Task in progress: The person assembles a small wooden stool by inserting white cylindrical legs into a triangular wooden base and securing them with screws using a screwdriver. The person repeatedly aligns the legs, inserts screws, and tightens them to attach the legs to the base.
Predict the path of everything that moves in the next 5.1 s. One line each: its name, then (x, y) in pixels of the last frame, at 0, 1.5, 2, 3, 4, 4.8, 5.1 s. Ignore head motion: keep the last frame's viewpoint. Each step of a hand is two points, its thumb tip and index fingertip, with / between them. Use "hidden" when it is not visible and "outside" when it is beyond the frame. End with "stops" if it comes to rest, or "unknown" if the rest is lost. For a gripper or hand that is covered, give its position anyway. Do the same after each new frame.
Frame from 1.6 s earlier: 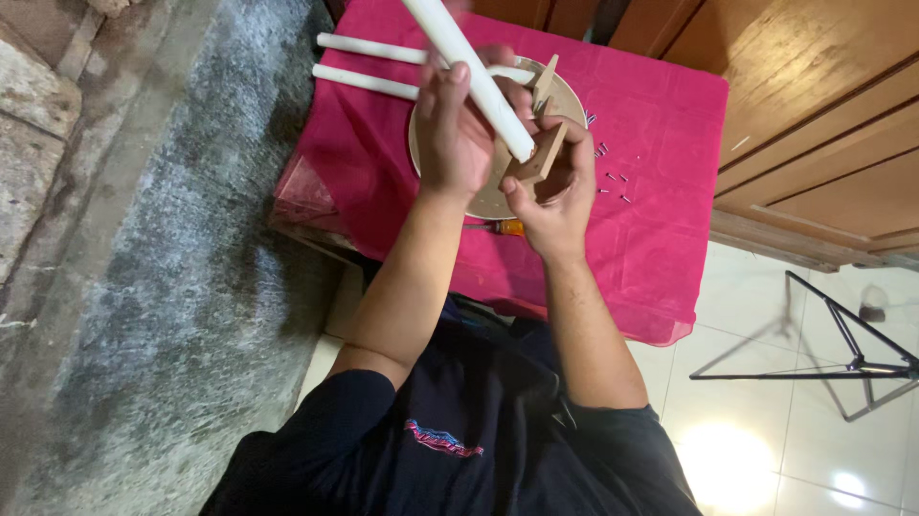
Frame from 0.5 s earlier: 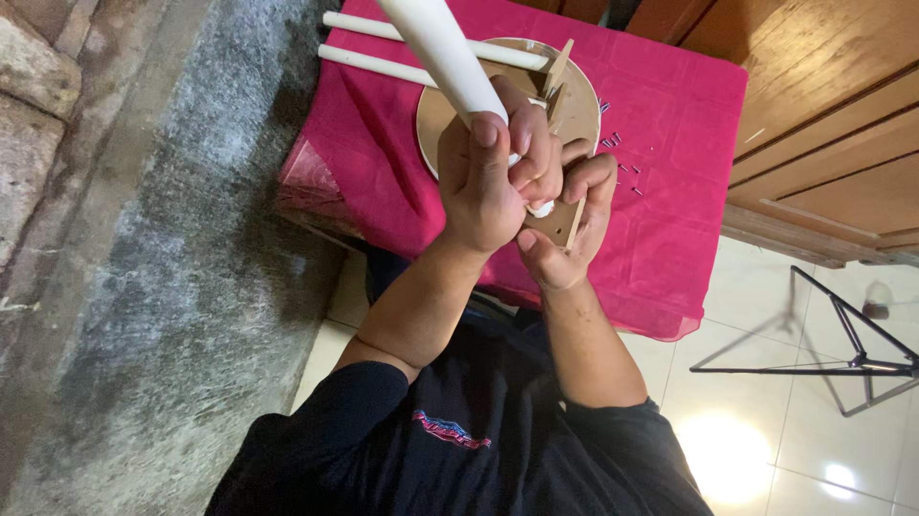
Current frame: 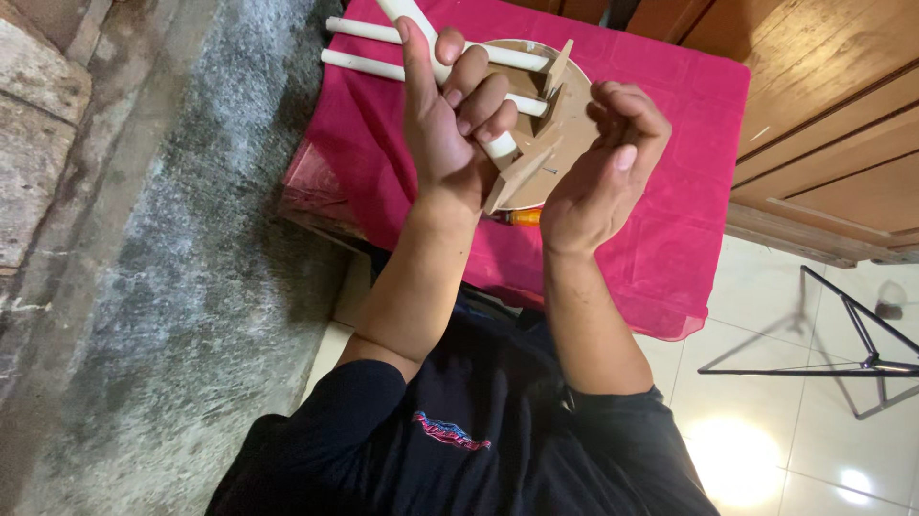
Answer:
white cylindrical stool leg: (438, 60) (416, 115) (418, 107) (422, 106) (413, 103) stops
square wooden mounting plate: (523, 171) (539, 151) (533, 143) (530, 148) (531, 157) stops
white cylindrical stool leg: (434, 43) (434, 43) (434, 43) (434, 43) (502, 25) outside hidden
square wooden mounting plate: (557, 67) (557, 67) (557, 67) (557, 67) (572, 63) outside (559, 33)
left hand: (393, 30)/(448, 57) (484, 125)/(486, 133) (481, 121)/(479, 127) (482, 123)/(482, 128) (568, 82)/(561, 51) outside (568, 70)/(561, 19)
right hand: (632, 147)/(619, 96) (522, 181)/(553, 124) (516, 175)/(550, 119) (544, 164)/(555, 164) (583, 88)/(581, 80) (571, 99)/(574, 90) (598, 66)/(605, 70)

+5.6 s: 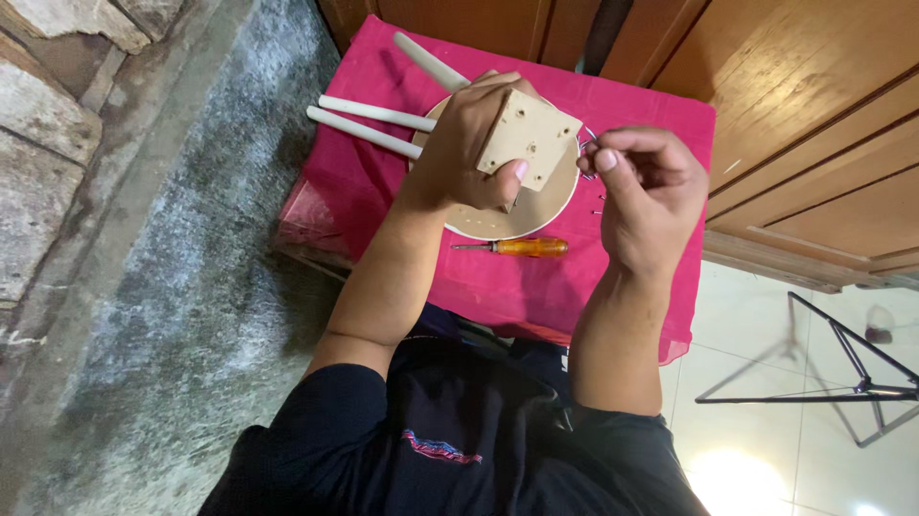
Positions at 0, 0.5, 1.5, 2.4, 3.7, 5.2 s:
white cylindrical stool leg: hidden hidden (531, 71) (513, 76) (481, 98) (331, 126)
square wooden mounting plate: (528, 139) (539, 144) (543, 154) (550, 151) (554, 139) (448, 153)
small metal screw: (589, 138) (548, 165) (546, 173) (557, 162) (566, 147) (455, 156)
left hand: (527, 168)/(534, 128) (535, 180)/(548, 138) (538, 181)/(530, 160) (550, 184)/(560, 136) (537, 138)/(542, 106) (457, 158)/(467, 130)
right hand: (605, 154)/(616, 141) (560, 177)/(563, 166) (553, 181)/(559, 172) (567, 164)/(572, 113) (584, 115)/(569, 93) (533, 257)/(532, 221)

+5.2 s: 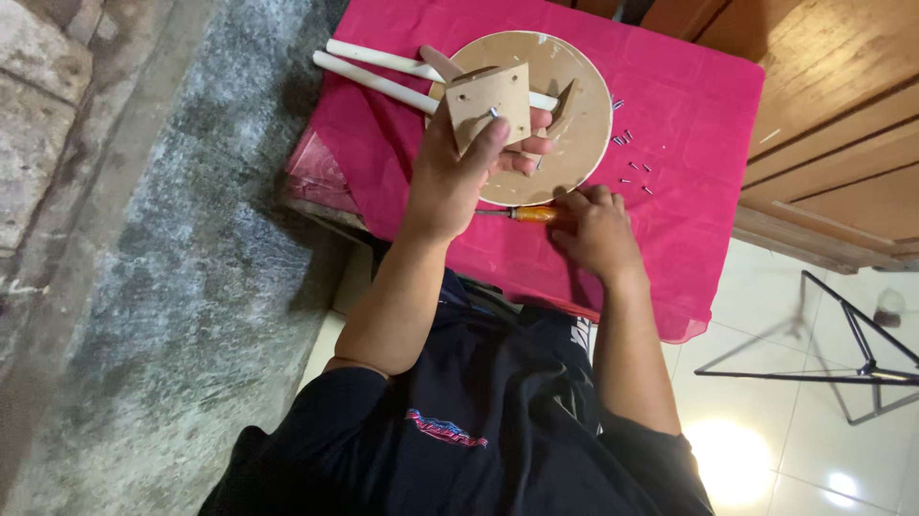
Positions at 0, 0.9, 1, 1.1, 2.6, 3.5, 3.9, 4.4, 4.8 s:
white cylindrical stool leg: (445, 67) (453, 73) (454, 73) (455, 73) (471, 56) (450, 39) (471, 30) (479, 19) (502, 20)
square wooden mounting plate: (490, 107) (512, 111) (515, 113) (517, 113) (547, 116) (528, 103) (529, 91) (533, 88) (547, 89)
orange-handled screwdriver: (528, 212) (645, 212) (641, 214) (635, 213) (635, 198) (610, 197) (594, 190) (584, 192) (573, 203)
small metal screw: (494, 112) (516, 116) (519, 118) (521, 118) (549, 122) (531, 110) (529, 104) (529, 101) (540, 102)
left hand: (498, 114)/(510, 80) (460, 97)/(540, 94) (462, 99)/(541, 94) (464, 99)/(540, 93) (507, 102)/(565, 77) (491, 93)/(547, 69) (502, 79)/(548, 60) (516, 70)/(555, 69) (527, 75)/(566, 70)
right hand: (557, 229)/(560, 189) (677, 272)/(720, 263) (669, 271)/(712, 262) (665, 270)/(704, 259) (644, 263)/(722, 227) (634, 253)/(693, 234) (609, 253)/(653, 226) (600, 230)/(627, 217) (569, 241)/(595, 238)

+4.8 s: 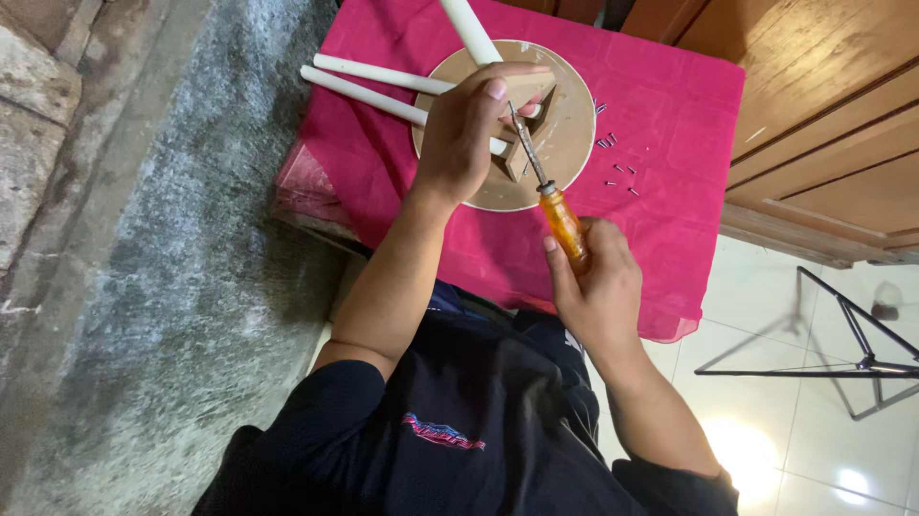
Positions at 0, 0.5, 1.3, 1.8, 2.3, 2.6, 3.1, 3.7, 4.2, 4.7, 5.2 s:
white cylindrical stool leg: (468, 29) (470, 29) (473, 33) (469, 12) (473, 26) (476, 23) (470, 33) (490, 37) stops
small metal screw: (511, 106) (514, 107) (516, 121) (514, 113) hidden hidden hidden (518, 117) (520, 114) (522, 105) (533, 109)
left hand: (496, 81)/(535, 74) (495, 89)/(534, 72) (511, 102)/(541, 81) (503, 96)/(541, 78) (523, 84)/(549, 76) (539, 87)/(538, 95) (534, 85)/(542, 87) (506, 88)/(540, 85) (500, 87)/(548, 86) (494, 81)/(547, 74) (500, 78)/(523, 44)
right hand: (550, 240)/(575, 236) (569, 240)/(593, 237) (575, 251)/(573, 223) (551, 240)/(570, 209) (568, 232)/(586, 206) (565, 211)/(559, 198) (580, 211)/(561, 200) (548, 241)/(553, 212) (565, 231)/(556, 215) (559, 229)/(559, 206) (547, 227)/(547, 222)

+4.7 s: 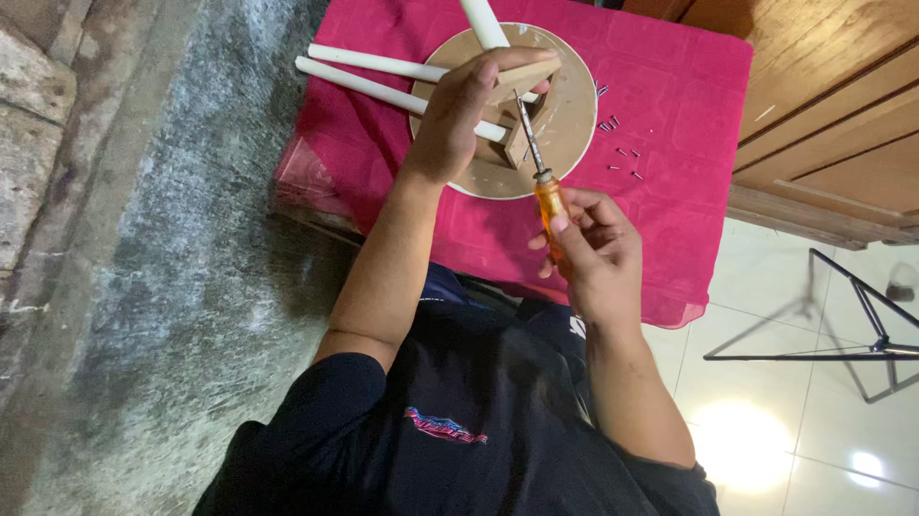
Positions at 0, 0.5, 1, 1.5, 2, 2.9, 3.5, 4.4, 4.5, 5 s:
white cylindrical stool leg: (484, 22) (484, 20) (444, 40) (485, 45) (485, 50) (458, 48) (463, 48) (459, 43) (454, 44) (450, 35)
square wooden mounting plate: (521, 79) (526, 93) (522, 109) (514, 115) (509, 111) (493, 109) (501, 107) stops
orange-handled screwdriver: (547, 188) (547, 192) (553, 196) (538, 209) (536, 204) (540, 193) (548, 192) (546, 190) (541, 194) (561, 182)
small metal screw: (515, 95) (528, 99) (526, 113) (513, 127) (508, 122) (496, 121) (500, 117) (500, 111) (498, 116) (504, 111)
left hand: (485, 71)/(540, 62) (493, 68)/(517, 33) (500, 89)/(468, 19) (504, 78)/(516, 39) (501, 72)/(506, 41) (482, 74)/(482, 50) stops
right hand: (556, 220)/(556, 197) (544, 219)/(544, 214) (553, 222)/(554, 208) (545, 232)/(556, 220) (548, 232)/(549, 203) (550, 234)/(559, 196) (552, 234)/(571, 192) (548, 225)/(563, 203) (556, 224)/(563, 207) (577, 202)/(580, 184)

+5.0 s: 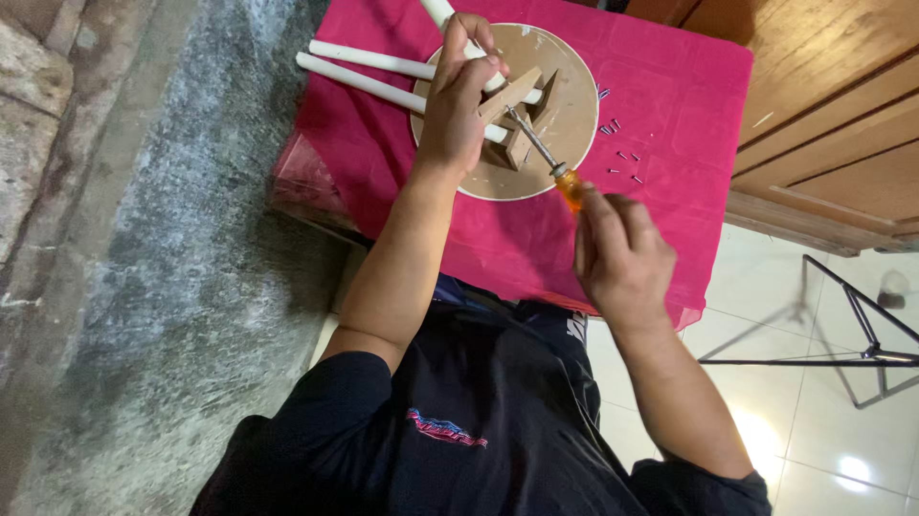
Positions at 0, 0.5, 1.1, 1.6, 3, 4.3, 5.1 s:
white cylindrical stool leg: (457, 32) (457, 32) (455, 35) (460, 29) (461, 19) (443, 17) (450, 9)
square wooden mounting plate: (507, 97) (510, 96) (519, 95) (511, 90) (547, 58) (548, 31) (524, 48)
orange-handled screwdriver: (567, 181) (554, 189) (560, 188) (567, 175) (610, 135) (603, 93) (585, 108)
small metal screw: (510, 109) (513, 108) (520, 108) (507, 100) (545, 68) (552, 40) (530, 54)
left hand: (492, 68)/(490, 50) (493, 63)/(492, 50) (499, 63)/(511, 62) (486, 46)/(518, 66) (552, 82)/(553, 64) (548, 53)/(560, 29) (521, 46)/(522, 19)
right hand: (583, 201)/(586, 183) (560, 227)/(574, 196) (570, 233)/(590, 202) (582, 211)/(594, 188) (624, 186)/(652, 152) (627, 168)/(636, 113) (601, 157)/(620, 118)

